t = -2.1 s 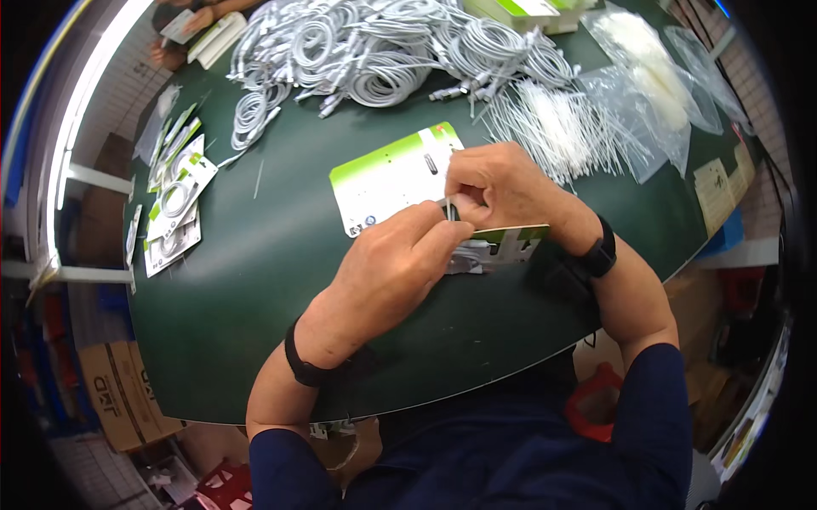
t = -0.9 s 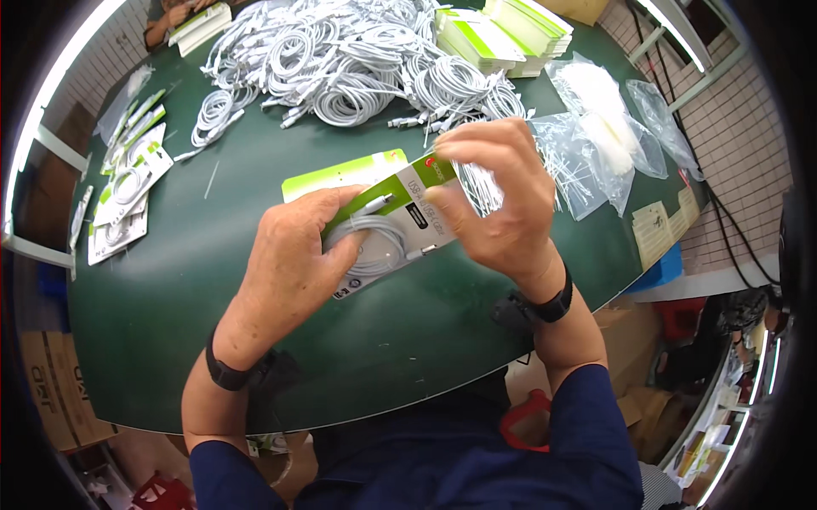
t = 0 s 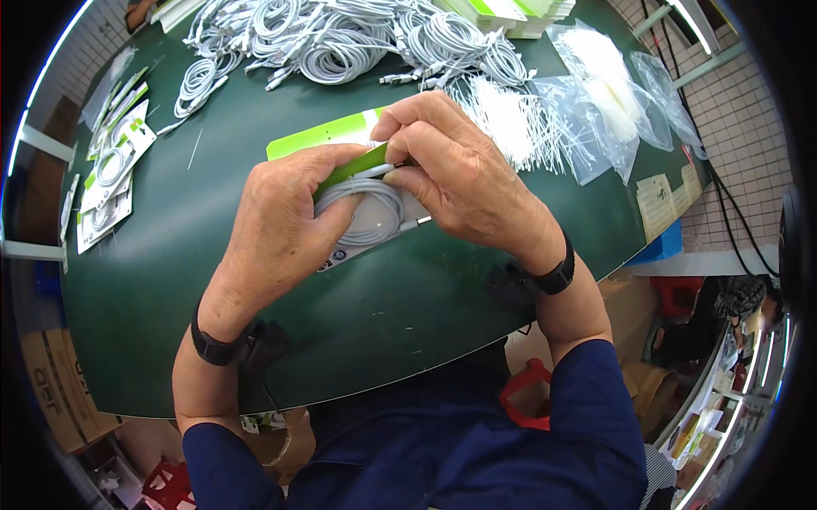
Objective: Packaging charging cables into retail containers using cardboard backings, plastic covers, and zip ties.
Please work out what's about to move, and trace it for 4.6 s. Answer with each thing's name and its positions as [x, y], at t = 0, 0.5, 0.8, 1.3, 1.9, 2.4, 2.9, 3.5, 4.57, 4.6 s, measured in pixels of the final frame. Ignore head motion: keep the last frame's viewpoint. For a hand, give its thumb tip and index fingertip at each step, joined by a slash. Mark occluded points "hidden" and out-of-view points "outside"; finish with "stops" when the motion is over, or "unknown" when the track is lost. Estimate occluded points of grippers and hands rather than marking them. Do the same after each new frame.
green and white card with coiled cable: [380, 204] [350, 173] [373, 194] [357, 146] [347, 165] [343, 151] [351, 151] [347, 151] [231, 110] [234, 108]
left hand: [349, 194]/[364, 151] [322, 172]/[329, 134] [343, 197]/[354, 150] [347, 155]/[307, 90] [342, 153]/[311, 122] [334, 151]/[305, 117] [340, 155]/[313, 126] [330, 149]/[314, 124] [214, 123]/[217, 86] [218, 124]/[222, 85]
right hand: [396, 179]/[400, 161] [415, 149]/[427, 68] [390, 213]/[366, 139] [397, 171]/[403, 133] [400, 171]/[413, 112] [392, 173]/[367, 132] [384, 176]/[360, 136] [390, 179]/[371, 158] [448, 136]/[458, 137] [450, 132]/[459, 134]

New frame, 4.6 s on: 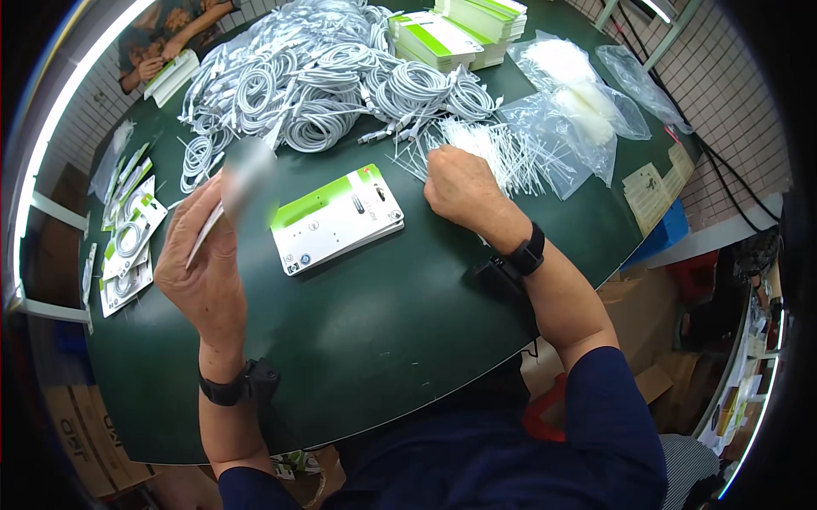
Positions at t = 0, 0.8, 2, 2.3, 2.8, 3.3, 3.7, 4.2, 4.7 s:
green and white card with coiled cable: [232, 194] [271, 197] [296, 208] [305, 207] [309, 213] [312, 215] [318, 220] [390, 315] [361, 277]
white zip tie: hidden [437, 137] [399, 194] [421, 260] [406, 272] [399, 269] [389, 269] [421, 272] [347, 177]
left hand: [222, 208]/[219, 175] [274, 226]/[248, 223] [318, 243]/[298, 234] [330, 243]/[312, 232] [329, 250]/[314, 241] [330, 252]/[315, 246] [342, 261]/[326, 250] [367, 315]/[373, 308] [322, 239]/[331, 225]
right hand: [431, 177]/[440, 177] [440, 138]/[439, 132] [396, 186]/[386, 177] [389, 256]/[393, 247] [379, 281]/[378, 265] [373, 278]/[369, 261] [376, 261]/[362, 260] [407, 302]/[394, 291] [392, 200]/[383, 183]

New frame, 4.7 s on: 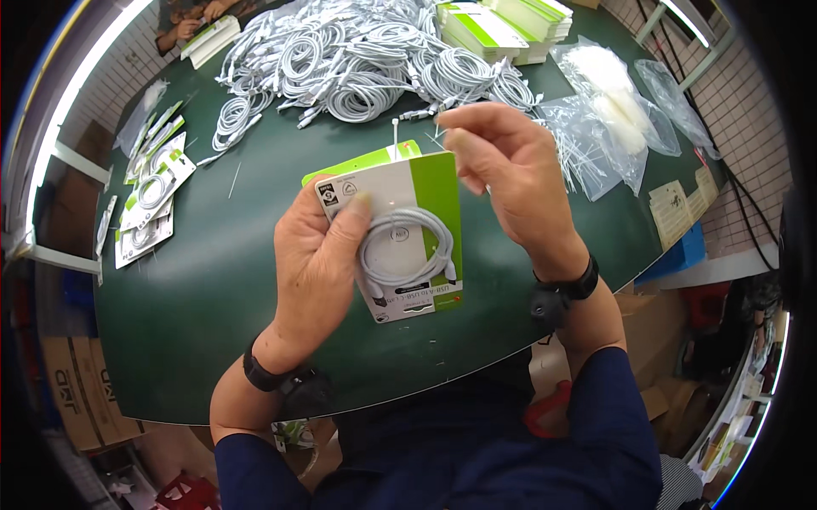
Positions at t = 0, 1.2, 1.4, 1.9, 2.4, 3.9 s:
green and white card with coiled cable: [397, 240] [387, 224] [378, 217] [380, 216] [383, 217] [399, 231]
white zip tie: [396, 140] [387, 198] [383, 222] [388, 238] [387, 242] [406, 216]
left hand: [364, 197]/[373, 186] [376, 207]/[375, 173] [363, 197]/[360, 166] [363, 206]/[363, 172] [368, 208]/[366, 175] [383, 217]/[381, 180]
right hand: [437, 168]/[430, 151] [398, 209]/[407, 203] [392, 237]/[403, 227] [390, 278]/[399, 267] [392, 288]/[399, 274] [422, 236]/[408, 229]

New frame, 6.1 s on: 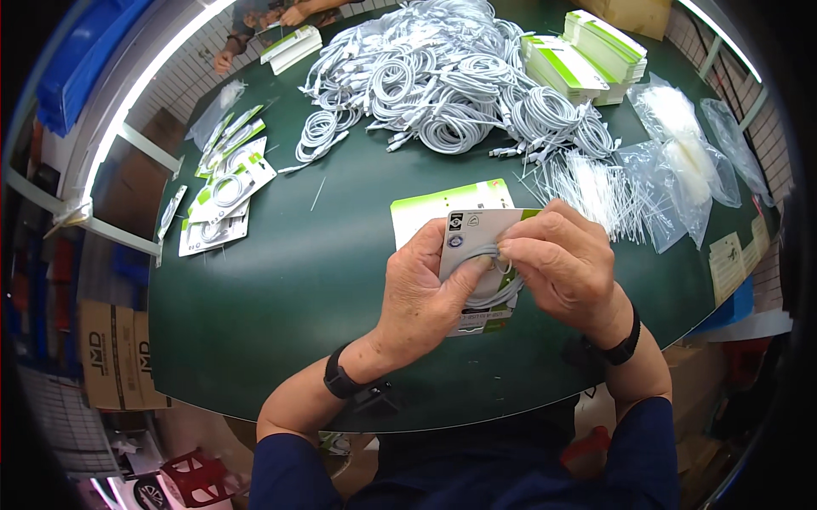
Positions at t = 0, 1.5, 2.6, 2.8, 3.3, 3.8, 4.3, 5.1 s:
green and white card with coiled cable: [485, 270] [527, 290] [504, 244] [515, 242] [526, 241] [513, 249] [471, 239] [182, 164]
white zip tie: [503, 263] [498, 275] [485, 192] [476, 197] [475, 196] [488, 192] hidden hidden
left hand: [488, 262]/[486, 229] [491, 286]/[481, 236] [473, 246]/[448, 197] [489, 276]/[501, 253] [484, 269]/[495, 250] [470, 231]/[467, 209] [463, 228]/[460, 210] [181, 184]/[186, 179]
right hand: [509, 252]/[509, 250] [500, 220]/[506, 222] [500, 220]/[488, 201] [499, 226]/[489, 203] [498, 226]/[494, 213] [512, 223]/[501, 197] [509, 223]/[499, 201] [506, 224]/[493, 203]

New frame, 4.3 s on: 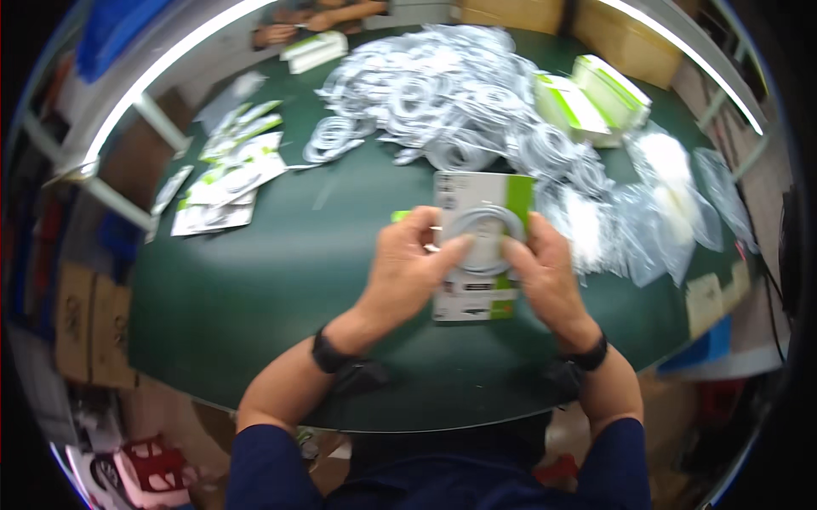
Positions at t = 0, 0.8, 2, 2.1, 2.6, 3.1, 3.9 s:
green and white card with coiled cable: [480, 246] [211, 138] [246, 180] stops
coiled white charging cable: [329, 136] [329, 136] [307, 131] [310, 127] [497, 240] [492, 253] [507, 241]
left hand: [463, 243]/[461, 227] [190, 162]/[195, 159] [307, 127]/[300, 132] [310, 127]/[308, 129] [458, 267]/[485, 249] [455, 285]/[481, 273] [484, 297]/[499, 262]
right hand: [504, 244]/[497, 222] [501, 243]/[491, 224] [485, 262]/[478, 256] [487, 262]/[480, 256] [512, 232]/[476, 247] [501, 248]/[476, 245] [509, 285]/[486, 241]

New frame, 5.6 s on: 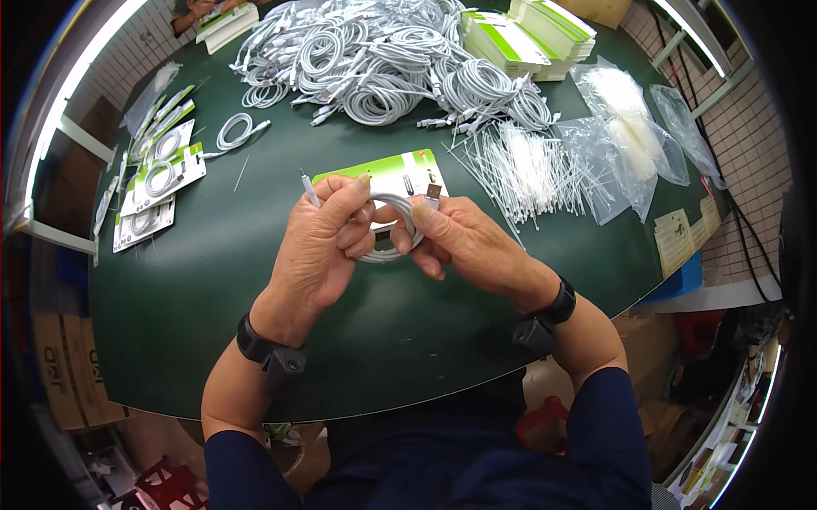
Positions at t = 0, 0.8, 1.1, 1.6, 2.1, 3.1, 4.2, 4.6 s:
coiled white charging cable: [384, 227] [391, 231] [375, 225] [382, 248] [381, 264] [389, 183] [398, 210] [403, 212]
left hand: [356, 179]/[361, 184] [383, 194]/[380, 192] [388, 202]/[379, 179] [381, 241]/[389, 207] [380, 246]/[391, 208] [414, 235]/[431, 195] [399, 263]/[416, 251] [391, 271]/[411, 261]
right hand: [410, 204]/[378, 228] [403, 200]/[389, 232] [403, 203]/[404, 236] [405, 251]/[413, 273] [401, 277]/[401, 302] [424, 191]/[410, 156] [431, 252]/[403, 224] [433, 268]/[423, 237]

